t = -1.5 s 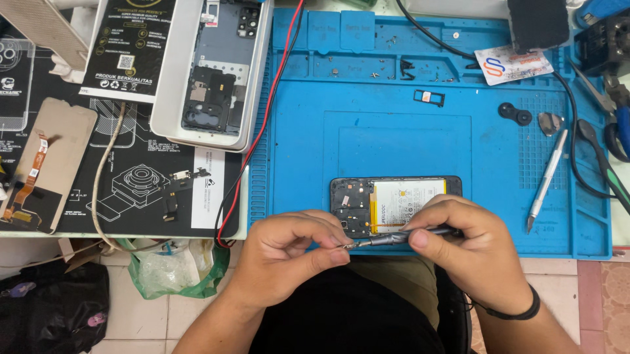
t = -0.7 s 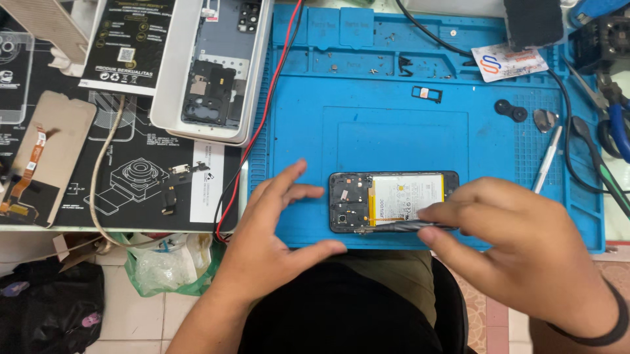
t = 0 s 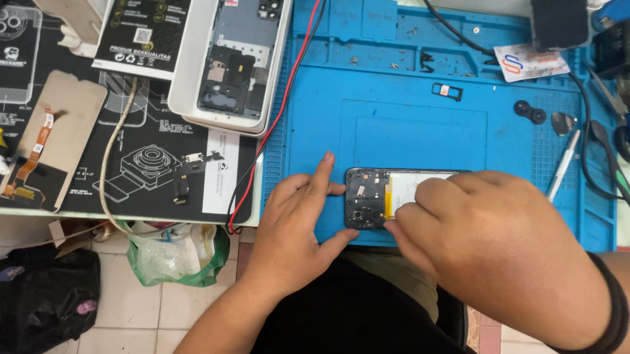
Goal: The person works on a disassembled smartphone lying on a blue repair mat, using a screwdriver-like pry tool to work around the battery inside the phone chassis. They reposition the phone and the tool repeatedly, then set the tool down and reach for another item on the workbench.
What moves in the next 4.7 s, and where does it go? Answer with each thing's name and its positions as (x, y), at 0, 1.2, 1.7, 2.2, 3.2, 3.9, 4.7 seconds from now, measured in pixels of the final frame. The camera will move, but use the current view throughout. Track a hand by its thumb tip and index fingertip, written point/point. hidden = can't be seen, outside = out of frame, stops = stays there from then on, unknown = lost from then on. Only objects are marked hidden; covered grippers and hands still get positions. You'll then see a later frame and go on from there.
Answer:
gray precision screwdriver: hidden hidden (406, 203) (439, 220) (432, 231) (428, 212) (424, 218)
left hand: (352, 237)/(329, 154) (349, 234)/(330, 158) (352, 242)/(340, 181) (379, 241)/(371, 219) (361, 235)/(365, 223) (347, 205)/(357, 197) (356, 220)/(360, 211)
right hand: (400, 237)/(429, 235) (405, 235)/(420, 232) (434, 222)/(433, 195) (459, 240)/(466, 212) (445, 250)/(459, 222) (435, 225)/(446, 206) (433, 227)/(439, 211)

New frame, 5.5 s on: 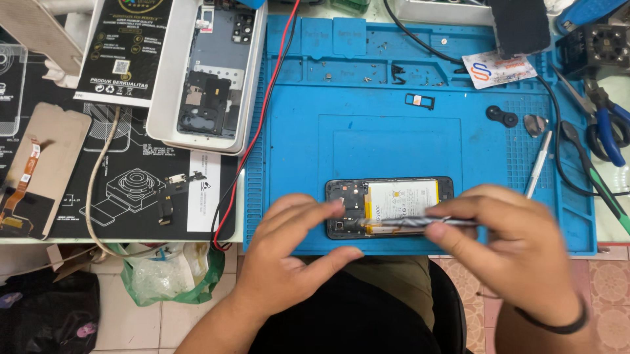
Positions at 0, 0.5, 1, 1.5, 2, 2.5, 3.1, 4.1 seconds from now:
gray precision screwdriver: (418, 222) (397, 179) (395, 180) (394, 180) (469, 192) (517, 195) (511, 193) (517, 186)
left hand: (351, 254)/(337, 207) (350, 244)/(316, 163) (351, 243)/(321, 165) (355, 240)/(323, 173) (351, 244)/(327, 189) (353, 246)/(328, 187) unknown
right hand: (434, 230)/(438, 212) (415, 187)/(421, 174) (392, 199)/(398, 185) (417, 193)/(420, 174) (486, 199)/(494, 179) (527, 202)/(541, 186) (518, 197)/(535, 184) (532, 187)/(533, 180)

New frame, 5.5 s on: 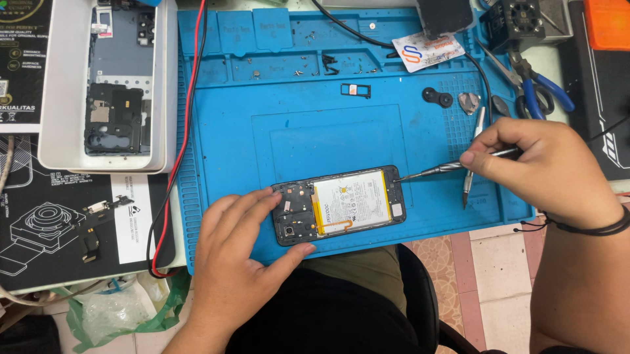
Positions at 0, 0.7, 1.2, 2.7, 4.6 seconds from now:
gray precision screwdriver: (457, 165) (456, 167) (456, 167) (413, 175) (408, 164)
right hand: (468, 161)/(472, 158) (471, 165)/(474, 158) (467, 161)/(480, 160) (424, 177)/(459, 163) (417, 171)/(439, 151)

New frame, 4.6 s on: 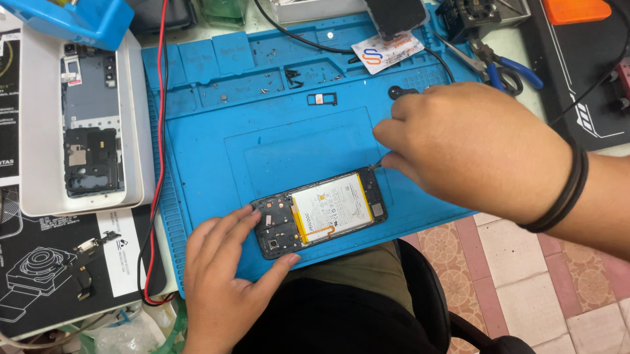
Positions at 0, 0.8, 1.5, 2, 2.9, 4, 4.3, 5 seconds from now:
gray precision screwdriver: (381, 164) (378, 219) (378, 225) (383, 242) (420, 190) (402, 193) (421, 218) (397, 238)
right hand: (391, 170)/(409, 147) (398, 237)/(401, 207) (389, 235)/(396, 214) (401, 239)/(401, 229) (431, 201)/(437, 187) (414, 206)/(433, 188) (433, 225)/(433, 197) (416, 245)/(417, 221)

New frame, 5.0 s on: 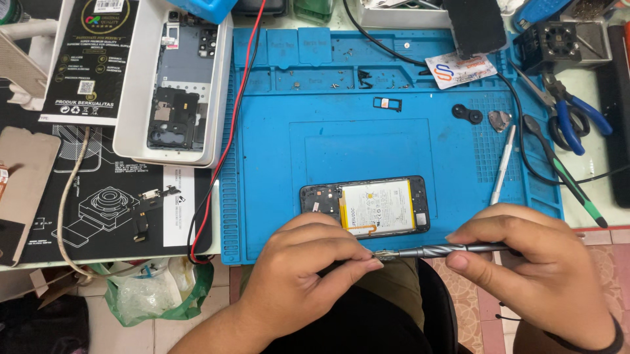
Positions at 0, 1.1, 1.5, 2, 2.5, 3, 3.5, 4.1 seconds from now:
gray precision screwdriver: (440, 251) (350, 174) (336, 179) (396, 215) (397, 224) (397, 234) (400, 235) (403, 245)
left hand: (373, 269)/(364, 258) (311, 207)/(304, 205) (311, 207)/(304, 205) (319, 252)/(306, 239) (339, 259)/(324, 243) (337, 261)/(322, 250) (329, 259)/(329, 243) (336, 267)/(331, 251)
right hand: (454, 263)/(460, 240) (355, 179)/(369, 164) (345, 188)/(356, 172) (415, 221)/(417, 201) (409, 237)/(417, 215) (411, 244)/(419, 223) (414, 243)/(422, 225) (418, 245)/(423, 235)

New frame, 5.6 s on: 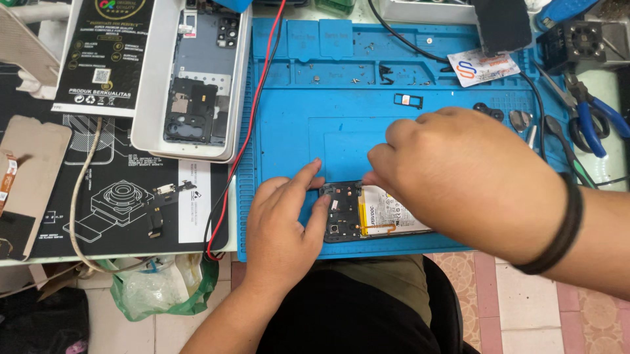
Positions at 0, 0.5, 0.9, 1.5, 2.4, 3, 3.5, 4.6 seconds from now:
gray precision screwdriver: hidden hidden hidden (369, 181) (430, 248) (418, 264) (504, 180) (485, 232)
left hand: (324, 201)/(318, 164) (324, 200)/(317, 166) (324, 201)/(317, 168) (331, 205)/(319, 170) (351, 273)/(343, 258) (352, 300)/(344, 274) (344, 253)/(309, 163) (339, 250)/(315, 178)
right hand: (386, 186)/(403, 170) (381, 193)/(397, 169) (379, 188)/(391, 171) (384, 194)/(390, 175) (447, 259)/(464, 240) (440, 261)/(434, 249) (521, 190)/(535, 172) (501, 244)/(512, 230)

